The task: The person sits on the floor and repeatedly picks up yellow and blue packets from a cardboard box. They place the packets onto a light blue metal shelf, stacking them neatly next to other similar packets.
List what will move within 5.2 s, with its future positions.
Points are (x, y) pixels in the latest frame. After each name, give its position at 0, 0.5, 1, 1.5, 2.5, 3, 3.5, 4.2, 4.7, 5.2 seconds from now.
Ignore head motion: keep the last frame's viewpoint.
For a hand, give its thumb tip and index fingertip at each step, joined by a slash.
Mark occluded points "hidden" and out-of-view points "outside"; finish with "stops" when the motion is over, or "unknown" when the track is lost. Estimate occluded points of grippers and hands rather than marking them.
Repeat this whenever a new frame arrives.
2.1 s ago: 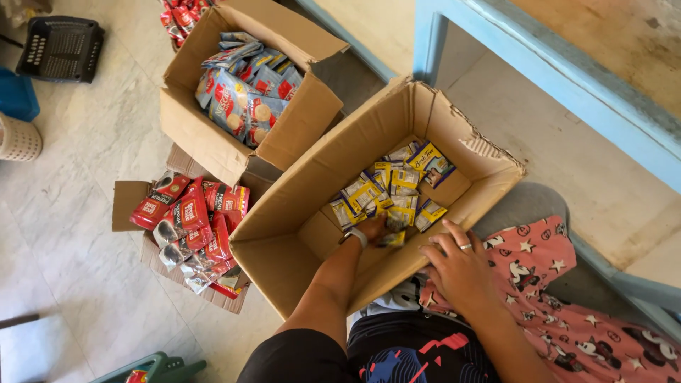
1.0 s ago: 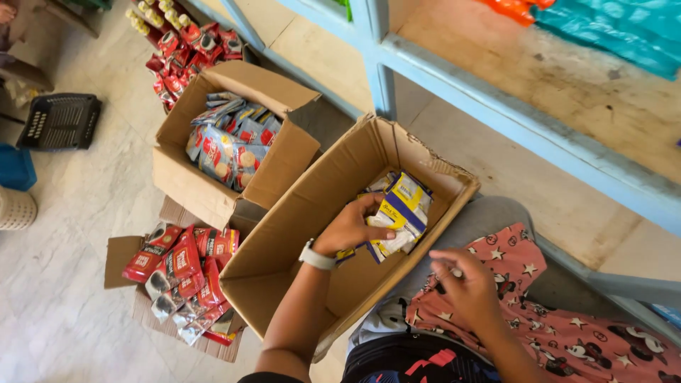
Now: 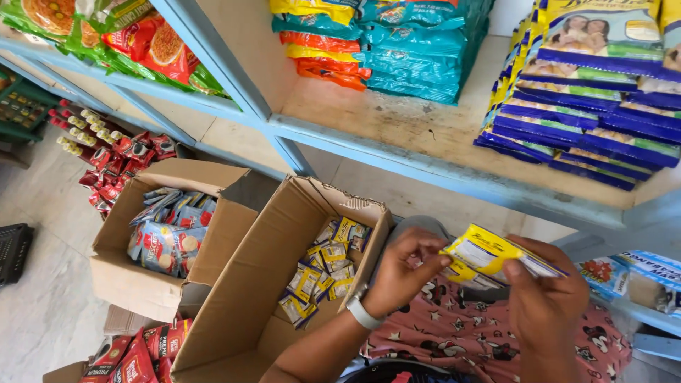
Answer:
yellow and blue Birch Tree twin packet: (495, 261) (442, 292) (463, 278) (478, 287) (476, 317) (554, 265) outside outside outside outside
left hand: (445, 266)/(441, 252) (441, 247)/(427, 196) (450, 276)/(450, 263) (468, 302)/(475, 284) (483, 334)/(469, 312) (492, 304)/(561, 290) outside outside outside outside
right hand: (510, 267)/(514, 246) outside/(430, 356) (493, 283)/(510, 251) (490, 268)/(499, 260) (438, 327)/(442, 293) (545, 261)/(532, 247) outside outside outside (642, 154)/(644, 125)

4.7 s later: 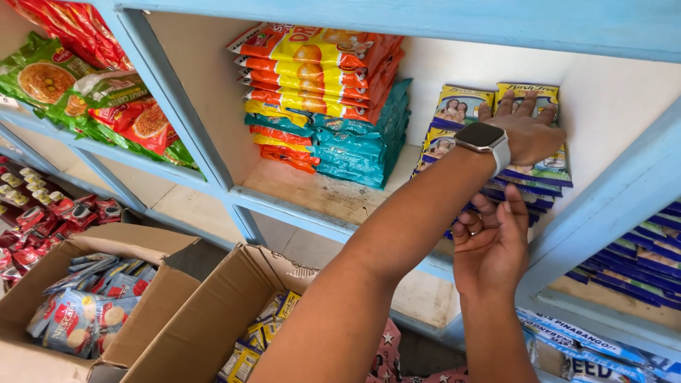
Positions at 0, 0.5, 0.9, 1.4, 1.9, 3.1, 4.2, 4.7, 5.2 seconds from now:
yellow and blue Birch Tree twin packet: (532, 136) (531, 133) (485, 164) stops
yellow and blue Birch Tree single packet: hidden hidden hidden hidden hidden (296, 368) (290, 341) (258, 331) (336, 323)
left hand: (562, 131)/(554, 104) (557, 128)/(549, 101) (481, 206)/(500, 176) (271, 304)/(286, 288) (288, 380)/(283, 359) (271, 377)/(271, 373) (276, 335)/(266, 350) (256, 333)/(250, 329) (295, 331)/(300, 321)
right hand: (510, 208)/(512, 192) (487, 240)/(486, 221) (407, 286)/(401, 275) outside outside outside outside (314, 367)/(312, 352) (354, 317)/(348, 312)

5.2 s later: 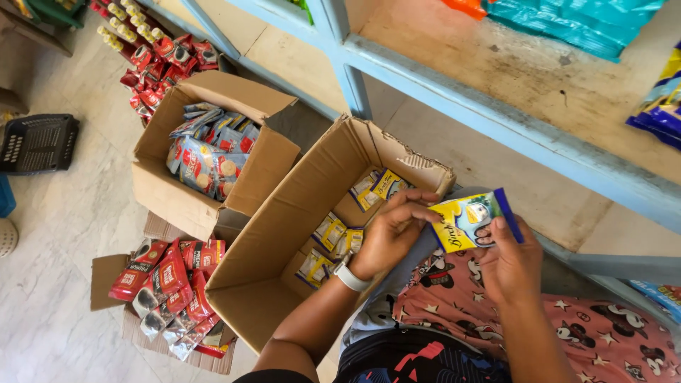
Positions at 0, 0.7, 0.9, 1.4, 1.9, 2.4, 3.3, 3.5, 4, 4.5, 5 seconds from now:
yellow and blue Birch Tree single packet: (472, 221) (480, 239) (480, 243) (570, 250) (555, 270) (581, 140) (610, 39) (620, 38) (619, 47) (617, 45) (623, 47)
left hand: (423, 226)/(434, 219) (470, 222)/(462, 222) (491, 245)/(482, 234) (527, 270)/(548, 196) (521, 301)/(567, 277) (518, 162)/(565, 151) (561, 71)/(575, 65) (573, 69)/(579, 60) (559, 65)/(562, 47) (561, 61)/(559, 44) (561, 69)/(561, 50)
right hand: (501, 220)/(488, 209) (524, 240)/(524, 240) (521, 257)/(529, 246) (560, 262)/(573, 241) (604, 255)/(589, 243) (583, 193)/(621, 172) (581, 124)/(608, 124) (580, 128)/(603, 129) (564, 134)/(585, 125) (536, 139)/(563, 116) (530, 138)/(557, 112)

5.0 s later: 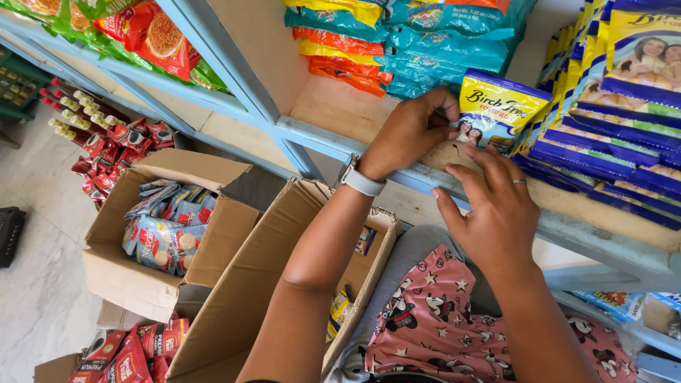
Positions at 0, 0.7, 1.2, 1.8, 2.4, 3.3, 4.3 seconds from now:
left hand: (456, 132)/(452, 119) (455, 134)/(451, 122) (456, 133)/(452, 120) (459, 125)/(450, 112) (461, 128)/(454, 111) (475, 125)/(453, 110) (330, 255)/(326, 251)
right hand: (439, 190)/(453, 168) (435, 185)/(466, 140) (441, 184)/(451, 175) (444, 190)/(449, 182) (445, 190)/(451, 183) (447, 191)/(452, 183) (358, 293)/(357, 279)

